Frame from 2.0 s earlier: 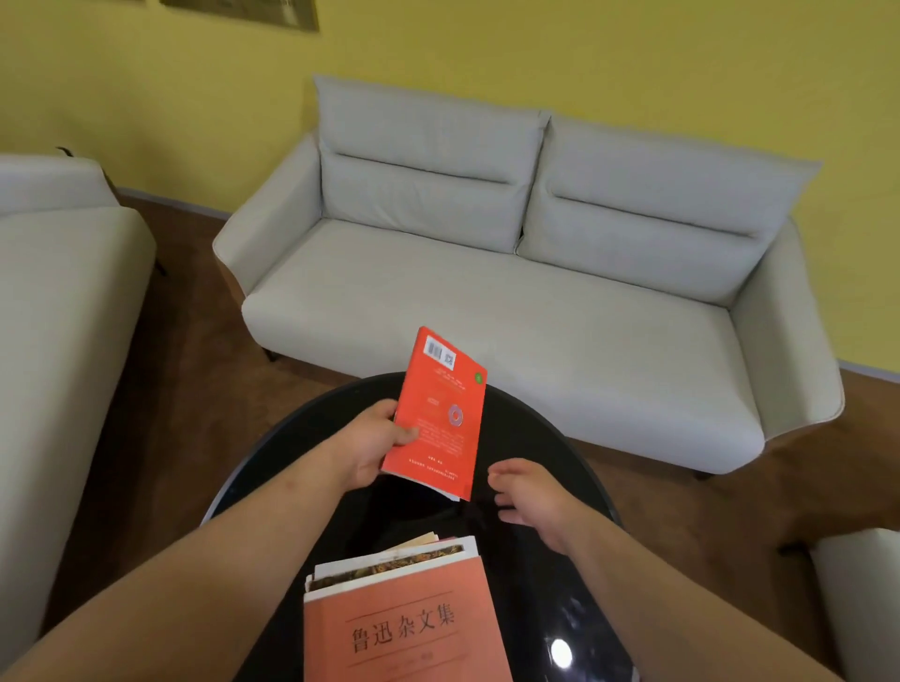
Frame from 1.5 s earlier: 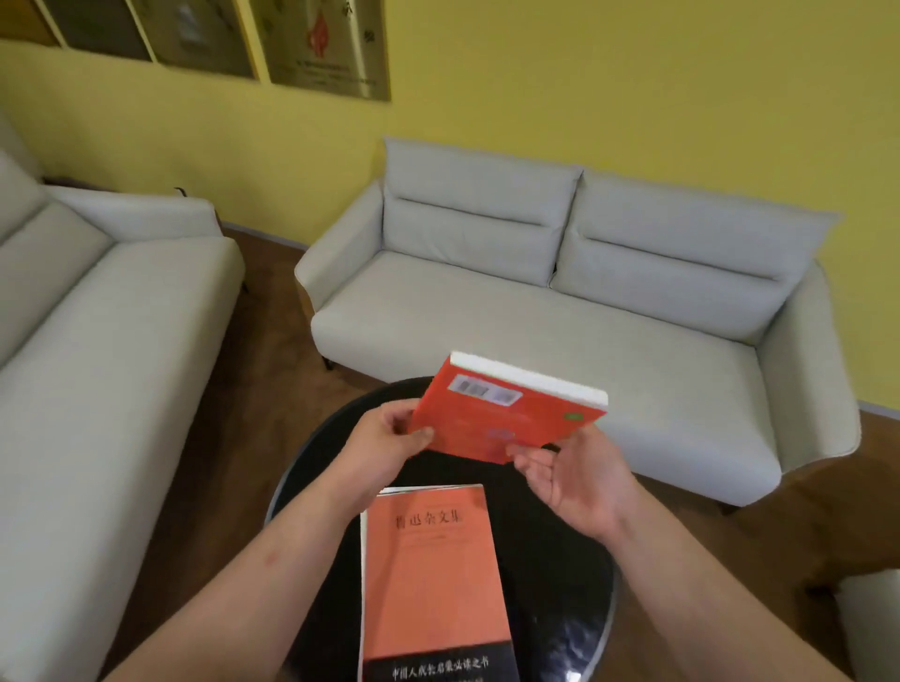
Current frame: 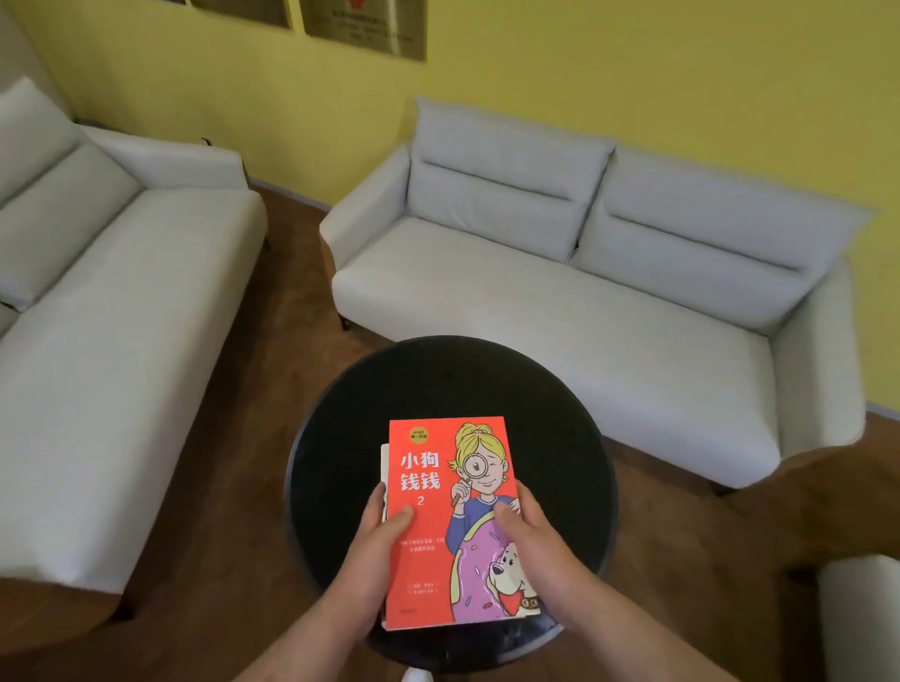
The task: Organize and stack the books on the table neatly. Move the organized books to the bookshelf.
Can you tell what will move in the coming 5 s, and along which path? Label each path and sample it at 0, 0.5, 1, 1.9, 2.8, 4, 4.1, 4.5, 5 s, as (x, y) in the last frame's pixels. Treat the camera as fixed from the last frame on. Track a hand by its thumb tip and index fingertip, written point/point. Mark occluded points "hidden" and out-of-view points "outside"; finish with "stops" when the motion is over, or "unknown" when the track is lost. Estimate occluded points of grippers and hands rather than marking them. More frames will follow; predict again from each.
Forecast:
red cartoon-cover book: (453, 520) (455, 521) (468, 518) (493, 511) outside outside outside outside outside
left hand: (417, 504)/(407, 489) (419, 517)/(417, 506) (444, 502)/(431, 502) (430, 485)/(441, 499) unknown
right hand: (489, 499)/(491, 485) (490, 508)/(482, 514) (502, 497)/(480, 524) (524, 486)/(500, 516) (284, 621)/(274, 637) outside outside unknown

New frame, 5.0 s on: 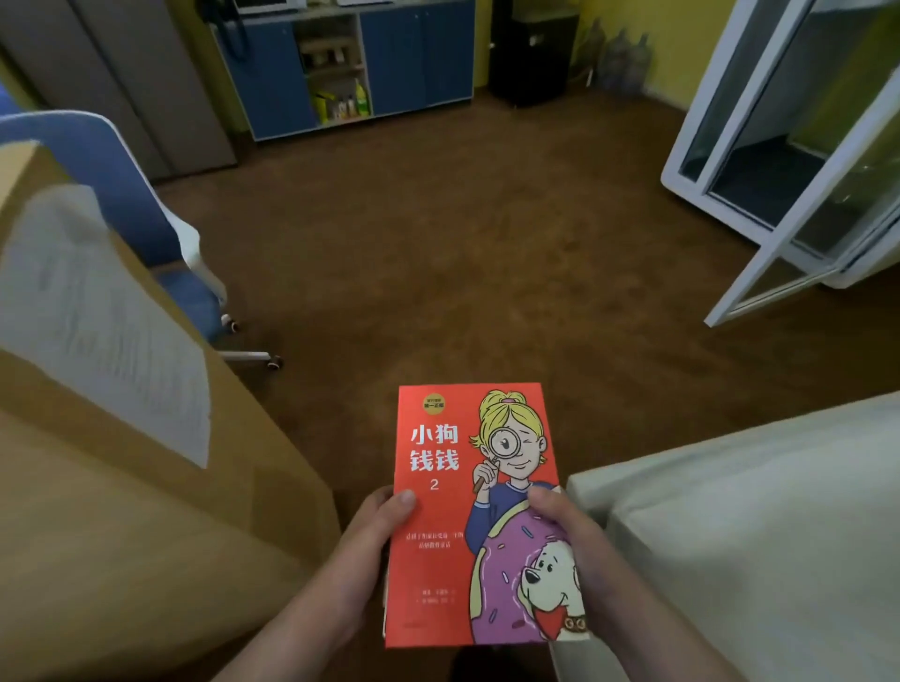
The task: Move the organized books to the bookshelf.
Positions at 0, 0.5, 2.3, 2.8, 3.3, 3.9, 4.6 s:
red cartoon-cover book: (478, 512) (447, 316) (74, 239) outside outside outside outside
left hand: (431, 543)/(426, 510) (410, 295)/(411, 332) (66, 265)/(68, 261) unknown
right hand: (511, 508)/(493, 485) (467, 292)/(463, 311) (55, 213)/(56, 237) unknown

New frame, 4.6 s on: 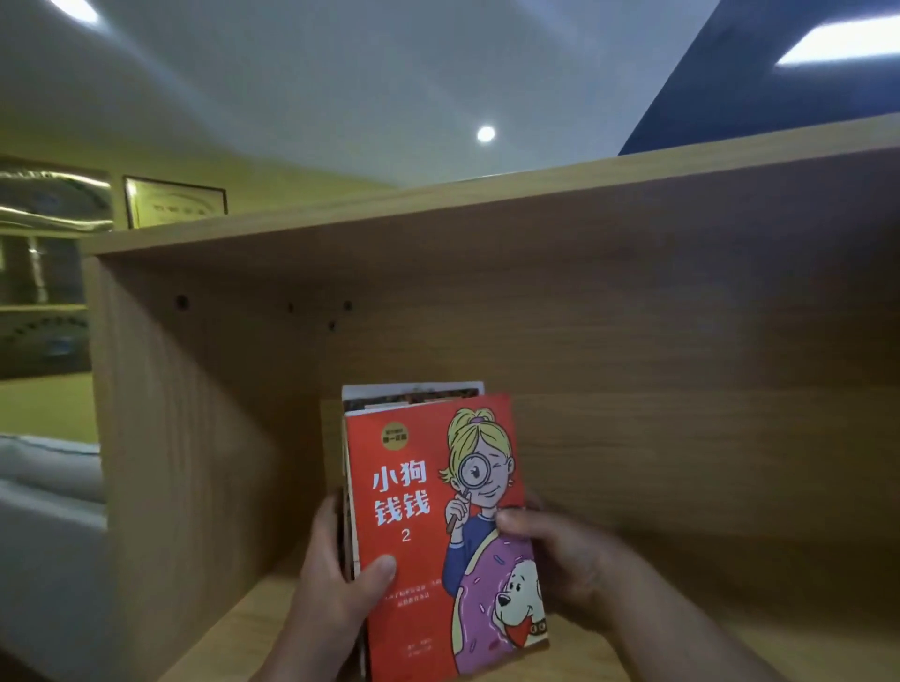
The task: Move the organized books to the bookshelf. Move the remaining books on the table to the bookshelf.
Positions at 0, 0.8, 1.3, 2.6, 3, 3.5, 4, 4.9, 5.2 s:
red cartoon-cover book: (442, 537) (401, 500) (376, 491) (366, 477) (367, 473) (361, 473) (356, 504) stops
book stack with orange book: (401, 398) (335, 476) (313, 487) (311, 484) (310, 480) (304, 481) (298, 500) stops
left hand: (409, 574)/(368, 489) (416, 538)/(315, 478) (346, 537)/(295, 469) (321, 540)/(278, 466) (324, 547)/(305, 475) (313, 557)/(303, 469) (270, 650)/(288, 589) outside outside
right hand: (479, 530)/(475, 489) (393, 583)/(414, 492) (356, 598)/(386, 500) (321, 583)/(376, 460) (323, 573)/(381, 459) (316, 586)/(365, 463) (375, 611)/(380, 565) outside outside

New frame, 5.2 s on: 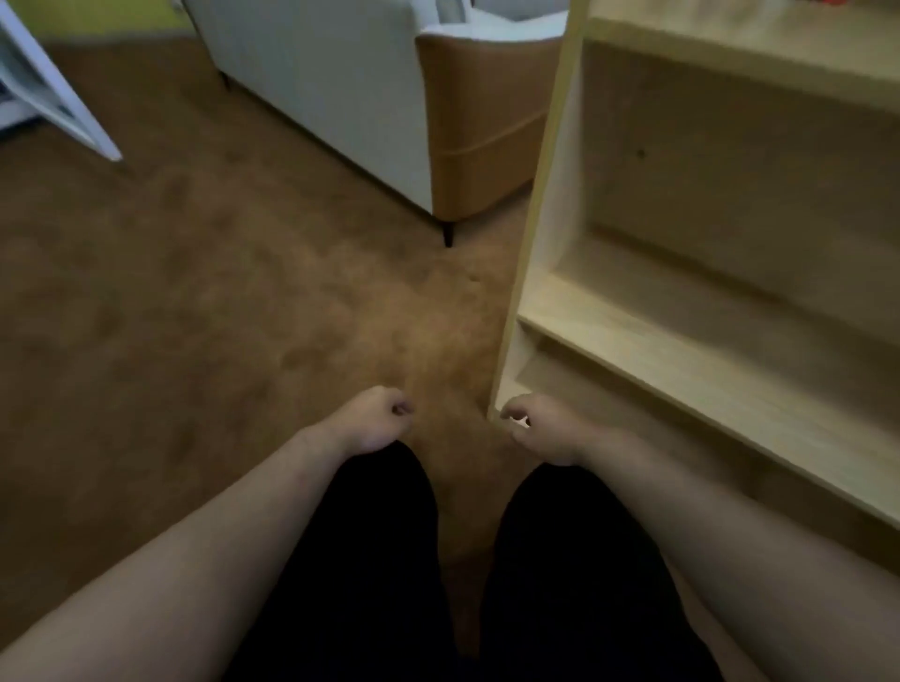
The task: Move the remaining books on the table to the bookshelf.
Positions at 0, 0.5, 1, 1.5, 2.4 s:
left hand: (407, 421)/(411, 414) (362, 434)/(365, 438) (109, 343)/(142, 358) (97, 200)/(122, 225) (257, 7)/(270, 32)
right hand: (507, 424)/(501, 421) (489, 437)/(484, 439) (417, 276)/(409, 299) (351, 149)/(347, 167) (433, 3)/(436, 30)

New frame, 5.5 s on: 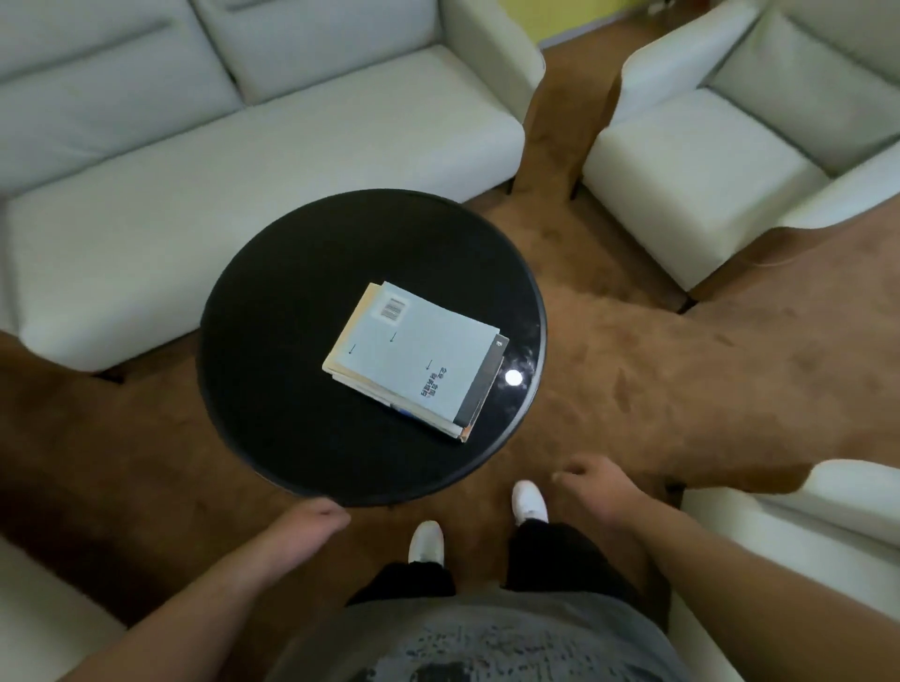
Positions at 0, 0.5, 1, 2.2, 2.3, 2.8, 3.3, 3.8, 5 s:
book stack with pale blue book: (418, 359) (415, 365) (415, 361) (480, 392) (472, 396) (342, 643) outside outside hidden
left hand: (348, 517)/(352, 522) (416, 386)/(401, 394) (414, 367)/(410, 387) (467, 408)/(481, 404) (463, 413)/(472, 412) outside outside unknown
right hand: (555, 477)/(552, 485) (455, 340)/(443, 323) (437, 324)/(441, 336) (491, 360)/(488, 371) (485, 367)/(481, 371) (347, 626)/(336, 584) outside outside unknown

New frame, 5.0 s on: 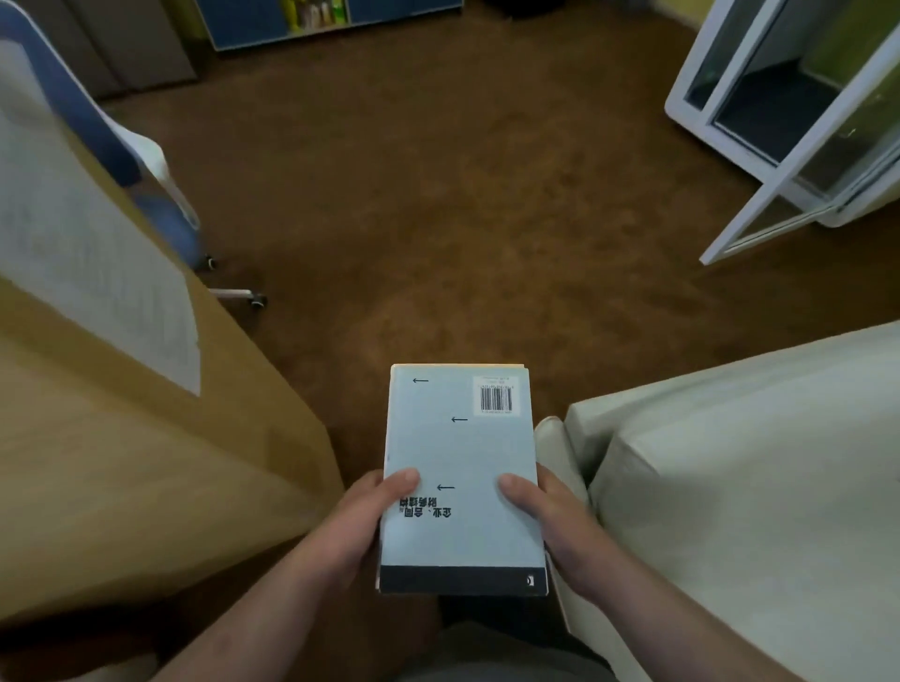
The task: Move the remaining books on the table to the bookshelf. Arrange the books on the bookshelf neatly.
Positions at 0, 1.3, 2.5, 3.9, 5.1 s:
book stack with pale blue book: (461, 478) (355, 130) (101, 166) outside outside
left hand: (424, 475)/(424, 477) (331, 121)/(346, 148) (93, 157)/(123, 189) outside outside
right hand: (496, 482)/(486, 459) (375, 120)/(372, 131) (87, 138)/(102, 178) outside outside

